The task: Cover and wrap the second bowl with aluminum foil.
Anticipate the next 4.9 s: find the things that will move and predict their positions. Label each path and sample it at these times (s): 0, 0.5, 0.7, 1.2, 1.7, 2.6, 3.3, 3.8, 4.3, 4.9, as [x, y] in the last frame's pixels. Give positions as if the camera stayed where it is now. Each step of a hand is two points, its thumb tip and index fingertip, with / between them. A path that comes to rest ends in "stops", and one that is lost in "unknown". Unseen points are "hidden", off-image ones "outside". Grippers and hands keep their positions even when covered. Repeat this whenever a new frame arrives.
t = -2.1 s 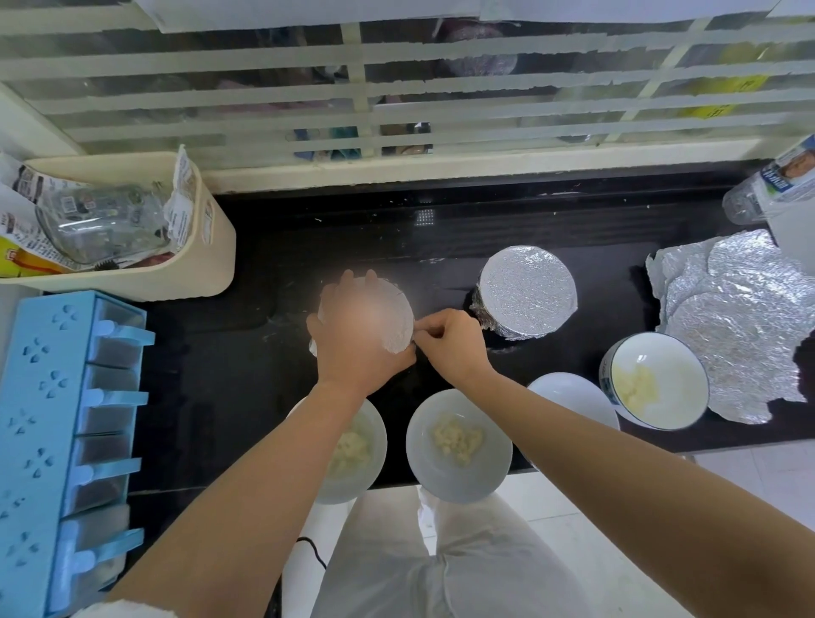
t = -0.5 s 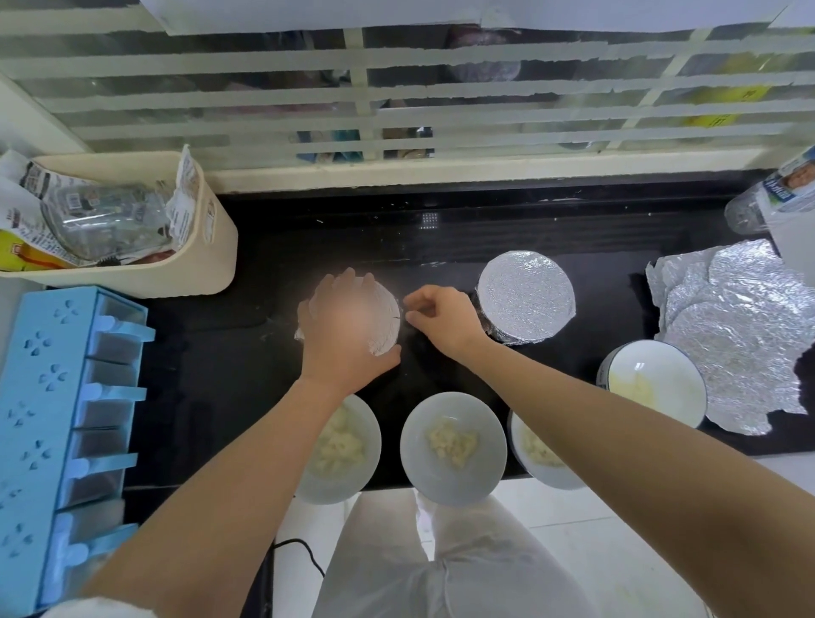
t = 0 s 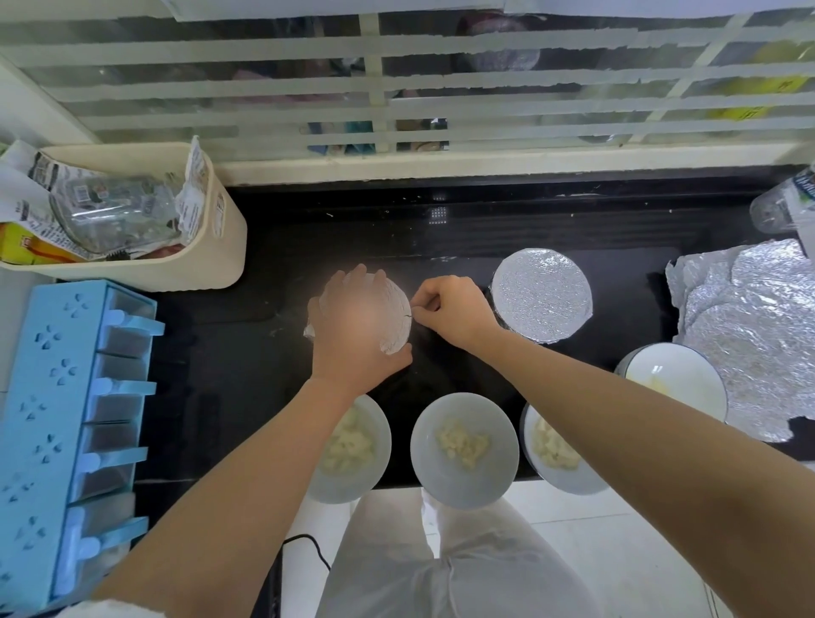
left hand: [405, 340]/[375, 279] [404, 340]/[393, 293] [404, 340]/[393, 293] [404, 347]/[398, 295] [396, 373]/[401, 284] [415, 339]/[376, 277] stops
right hand: [415, 309]/[412, 310] [412, 308]/[411, 311] [417, 303]/[410, 284] [416, 309]/[406, 308] [428, 319]/[419, 324] [417, 312]/[410, 300] [416, 313]/[414, 309] [419, 311]/[419, 311] [424, 319]/[417, 316] [419, 320]/[417, 308]

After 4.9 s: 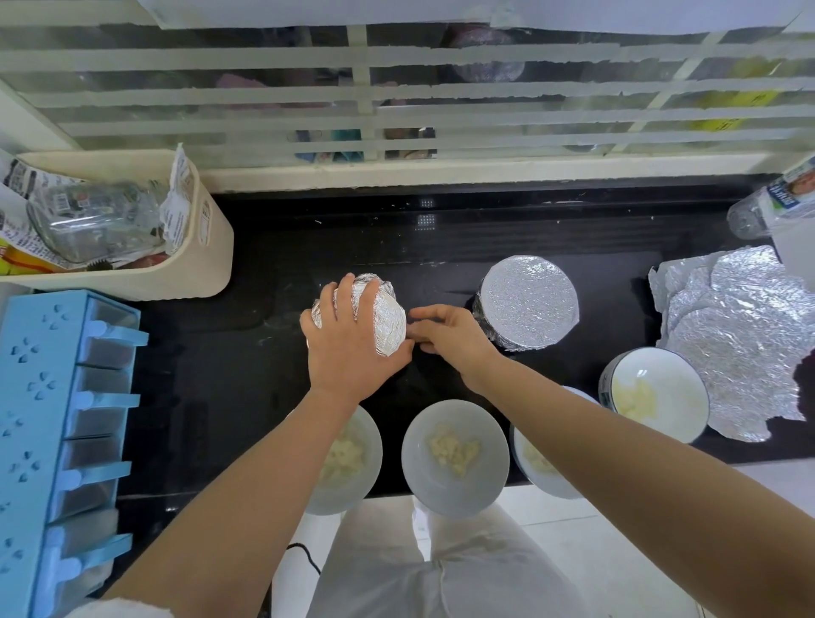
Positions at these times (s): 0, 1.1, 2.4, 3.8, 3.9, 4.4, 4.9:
foil-covered bowl: [359, 322] [359, 332] [356, 340] stops
left hand: [407, 340]/[368, 287] [417, 345]/[367, 298] [402, 364]/[376, 304] [404, 361]/[376, 306] [406, 359]/[376, 305] [404, 376]/[388, 304] [418, 357]/[377, 295]
right hand: [408, 327]/[406, 315] [422, 327]/[408, 341] [410, 329]/[406, 330] [406, 327]/[406, 341] [406, 327]/[409, 342] [403, 341]/[408, 334] [406, 343]/[406, 346]

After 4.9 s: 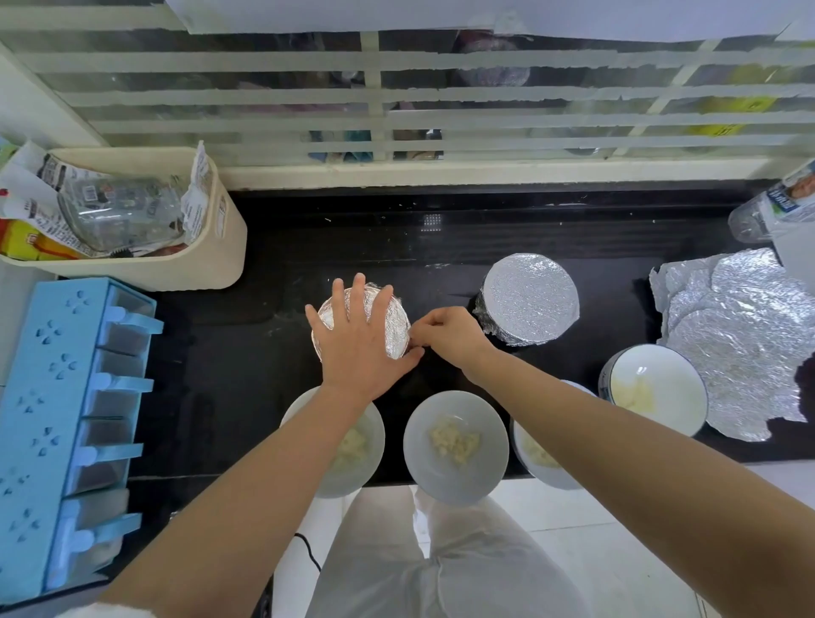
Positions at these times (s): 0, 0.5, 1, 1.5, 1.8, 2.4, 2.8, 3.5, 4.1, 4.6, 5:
left hand: [421, 349]/[383, 289] [420, 344]/[364, 289] [404, 349]/[366, 293] [405, 348]/[373, 292] [406, 349]/[378, 293] [406, 347]/[380, 293] [406, 349]/[380, 295] [406, 351]/[378, 292] [412, 365]/[383, 295] stops
right hand: [410, 335]/[410, 338] [406, 341]/[411, 354] [412, 332]/[401, 302] [412, 328]/[407, 293] [406, 326]/[401, 315] [411, 326]/[401, 328] [407, 331]/[405, 320] [421, 323]/[416, 291] [419, 315]/[407, 300] [426, 324]/[404, 319] [426, 327]/[415, 290]

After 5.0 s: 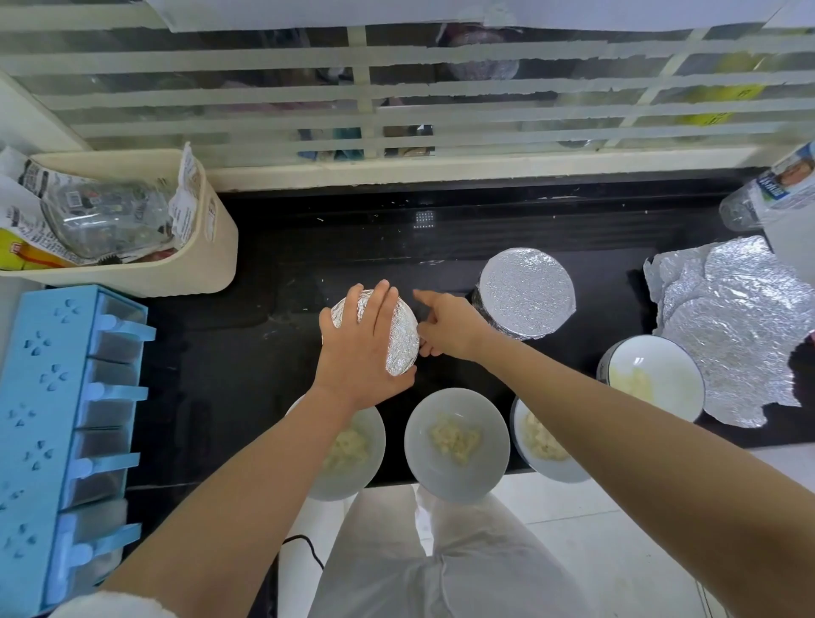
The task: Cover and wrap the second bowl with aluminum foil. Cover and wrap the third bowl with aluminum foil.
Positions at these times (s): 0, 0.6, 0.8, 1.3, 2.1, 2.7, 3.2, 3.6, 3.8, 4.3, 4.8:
foil-covered bowl: [372, 333] [372, 333] [374, 333] [394, 333] [394, 336] [396, 336] [402, 333] stops
left hand: [414, 367]/[385, 296] [413, 368]/[385, 296] [415, 367]/[386, 296] [451, 372]/[407, 283] [431, 385]/[384, 288] [428, 380]/[374, 289] [420, 336]/[355, 286] [368, 297]/[361, 272] [433, 295]/[457, 288] [670, 348]/[642, 313] [660, 349]/[633, 332]
right hand: [423, 325]/[411, 289] [418, 325]/[404, 299] [433, 330]/[422, 316] [440, 331]/[433, 327] [443, 335]/[436, 328] [437, 345]/[432, 341] [446, 329]/[444, 328] [472, 319]/[467, 309] [519, 313]/[500, 311] [690, 355]/[682, 339] [688, 332]/[661, 349]

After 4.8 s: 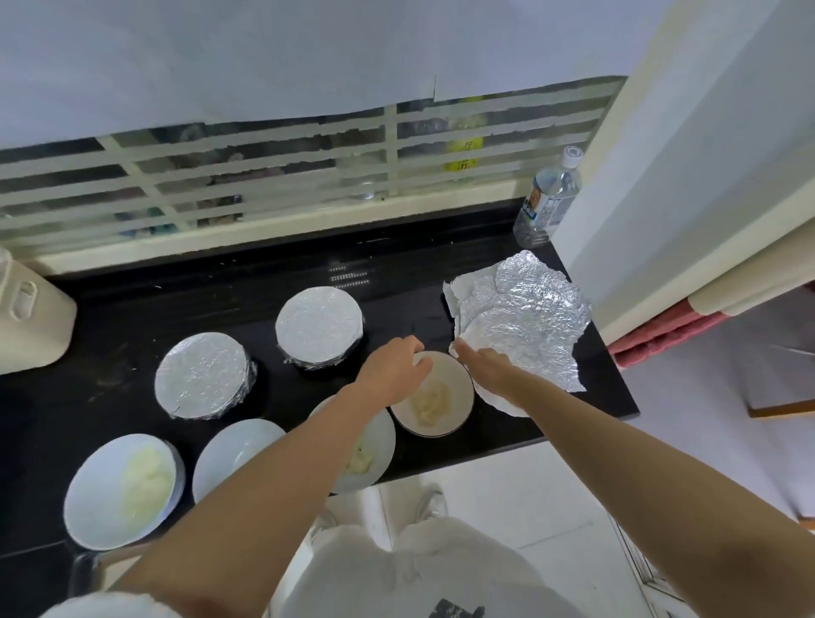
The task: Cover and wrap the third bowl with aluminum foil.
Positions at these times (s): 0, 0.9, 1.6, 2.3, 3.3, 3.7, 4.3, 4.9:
aluminum foil sheet: [508, 357] [522, 350] [410, 312] [173, 454] [177, 492] [184, 491] [130, 503] [134, 492]
left hand: [428, 356]/[419, 345] [425, 371]/[412, 356] [319, 314]/[339, 316] [93, 443]/[104, 449] [105, 473]/[106, 475] [113, 470]/[118, 470] [72, 477]/[82, 478] [157, 513]/[127, 444]
right hand: [457, 338]/[460, 357] [489, 386]/[490, 379] [437, 273]/[429, 242] [205, 416]/[222, 377] [228, 528]/[194, 423] [239, 529]/[197, 422] [139, 544]/[130, 442] [159, 541]/[154, 439]

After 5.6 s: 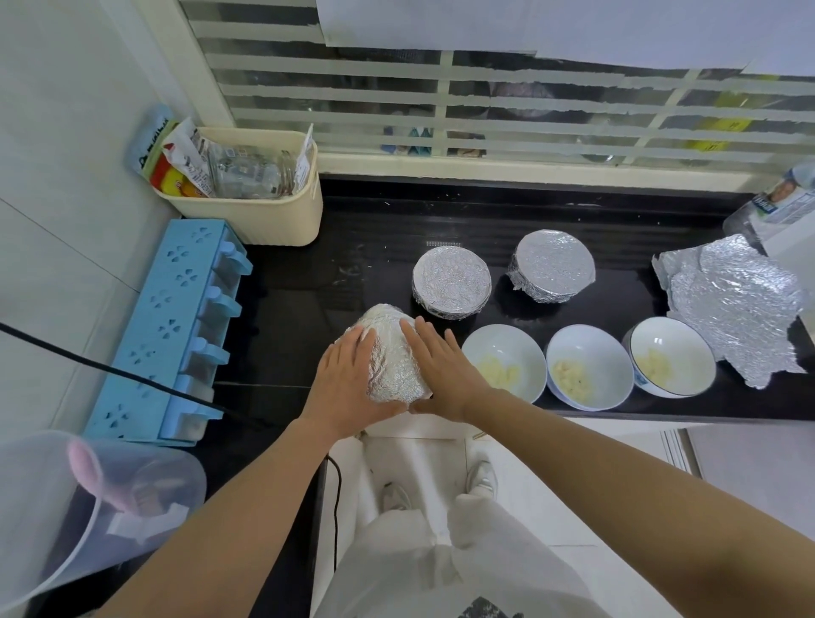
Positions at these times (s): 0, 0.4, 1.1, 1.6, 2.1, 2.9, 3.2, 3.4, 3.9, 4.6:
left hand: [411, 399]/[370, 331] [419, 411]/[385, 335] [433, 390]/[389, 324] [430, 398]/[388, 322] [430, 398]/[386, 329] [420, 408]/[364, 326] [423, 405]/[374, 324] [425, 401]/[375, 329] [420, 406]/[375, 327] [426, 401]/[360, 331]
right hand: [405, 404]/[406, 319] [404, 386]/[414, 321] [420, 379]/[419, 326] [424, 391]/[424, 332] [418, 388]/[417, 312] [411, 401]/[413, 320] [397, 408]/[410, 322] [420, 402]/[412, 305] [410, 410]/[389, 310] [413, 404]/[385, 304]

